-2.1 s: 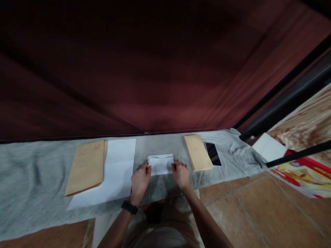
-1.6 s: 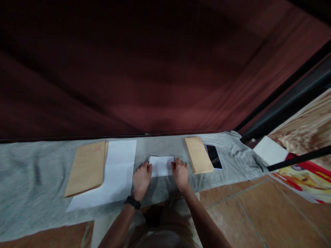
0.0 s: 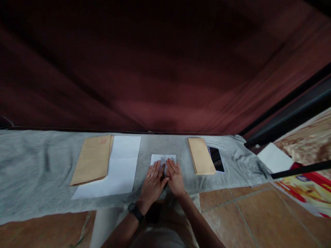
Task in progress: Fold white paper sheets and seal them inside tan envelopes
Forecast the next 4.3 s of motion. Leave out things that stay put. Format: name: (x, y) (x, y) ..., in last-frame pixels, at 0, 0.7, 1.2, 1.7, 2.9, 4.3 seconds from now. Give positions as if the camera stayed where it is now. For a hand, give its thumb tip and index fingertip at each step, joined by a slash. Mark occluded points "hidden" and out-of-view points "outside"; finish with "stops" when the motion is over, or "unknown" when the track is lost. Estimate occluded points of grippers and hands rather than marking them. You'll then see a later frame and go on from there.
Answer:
left hand: (167, 179)/(164, 165) (164, 182)/(156, 167) (168, 184)/(165, 169) (167, 184)/(167, 171) (155, 170)/(153, 159) (159, 167)/(157, 156)
right hand: (168, 172)/(165, 162) (170, 178)/(170, 166) (172, 178)/(173, 167) (164, 173)/(162, 164) (172, 171)/(174, 161) (171, 166)/(173, 157)

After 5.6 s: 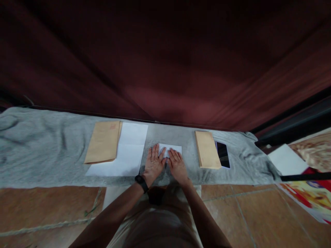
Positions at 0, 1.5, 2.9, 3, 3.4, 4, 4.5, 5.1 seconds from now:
left hand: (163, 158)/(166, 148) (175, 163)/(175, 152) (165, 164)/(165, 152) (165, 164)/(166, 152) (165, 163)/(166, 152) (164, 165)/(160, 153) (161, 158)/(160, 150) (165, 159)/(163, 151)
right hand: (169, 160)/(168, 151) (178, 161)/(180, 152) (177, 165)/(179, 155) (177, 165)/(180, 156) (174, 166)/(174, 156) (175, 167)/(178, 157) (175, 167)/(178, 156) (176, 164)/(176, 154)

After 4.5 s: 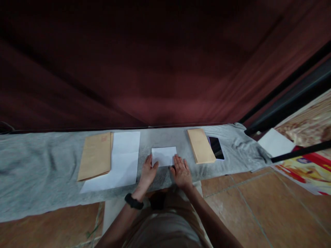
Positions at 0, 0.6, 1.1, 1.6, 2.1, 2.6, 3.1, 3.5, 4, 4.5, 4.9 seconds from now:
folded white paper sheet: (164, 156) (164, 155) (169, 150) (166, 159) stops
left hand: (157, 162)/(155, 155) (161, 162)/(158, 155) (163, 162)/(160, 158) (155, 164)/(153, 154) (152, 162)/(154, 152) (165, 173)/(162, 161) (166, 180)/(159, 164) (163, 181)/(156, 166) (160, 178)/(156, 165) (166, 166)/(160, 154) (160, 166)/(156, 155)
right hand: (172, 168)/(174, 157) (173, 165)/(172, 156) (172, 158)/(168, 161) (178, 159)/(177, 160) (173, 167)/(170, 159) (164, 175)/(161, 164) (172, 172)/(173, 161) (176, 170)/(176, 159) (163, 167)/(161, 158) (167, 166)/(165, 155) (174, 162)/(175, 153)

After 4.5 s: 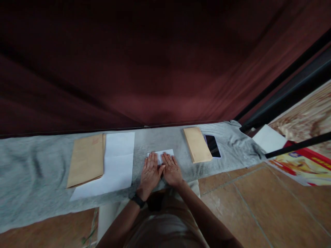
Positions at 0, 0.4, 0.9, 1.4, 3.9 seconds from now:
tan envelope: (86, 160) (86, 160) (86, 160) (86, 160) (147, 161)
left hand: (163, 166)/(156, 155) (156, 167)/(152, 156) (155, 167)/(153, 156) (154, 168)/(150, 157) (154, 182)/(151, 188)
right hand: (163, 166)/(162, 156) (171, 162)/(171, 153) (159, 163)/(158, 154) (170, 160)/(172, 151) (156, 168)/(155, 169)

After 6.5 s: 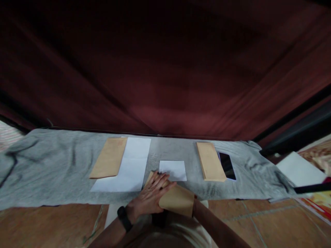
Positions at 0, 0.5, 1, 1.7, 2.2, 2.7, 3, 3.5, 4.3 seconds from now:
folded white paper sheet: (173, 170) (173, 170) (173, 170) (176, 167) (182, 167) (188, 171) (188, 177) (185, 177) (185, 175)
tan envelope: (170, 195) (174, 195) (160, 186) (146, 179) (146, 179) (145, 178) (145, 179) (149, 180) (155, 177)
left hand: (162, 206)/(175, 184) (161, 202)/(178, 185) (153, 192)/(170, 178) (147, 184)/(151, 166) (148, 183)/(151, 165) (151, 184)/(150, 166) (151, 185)/(150, 166) (151, 187)/(155, 167) (158, 186)/(158, 165)

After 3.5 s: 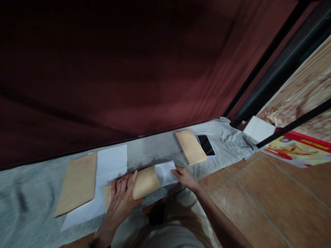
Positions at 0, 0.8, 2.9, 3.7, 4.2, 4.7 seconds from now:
folded white paper sheet: (165, 174) (161, 172) (166, 165) (166, 172) hidden hidden
tan envelope: (133, 189) (138, 183) (142, 173) (142, 167) (151, 162) (155, 157)
left hand: (139, 194)/(136, 173) (145, 191)/(138, 170) (151, 185)/(157, 178) (149, 174)/(144, 165) (152, 167)/(150, 162) (153, 172)/(149, 162)
right hand: (171, 170)/(171, 177) (165, 175)/(163, 180) (165, 171)/(166, 179) (167, 171)/(169, 167) (165, 170)/(167, 165) (163, 174)/(164, 165)

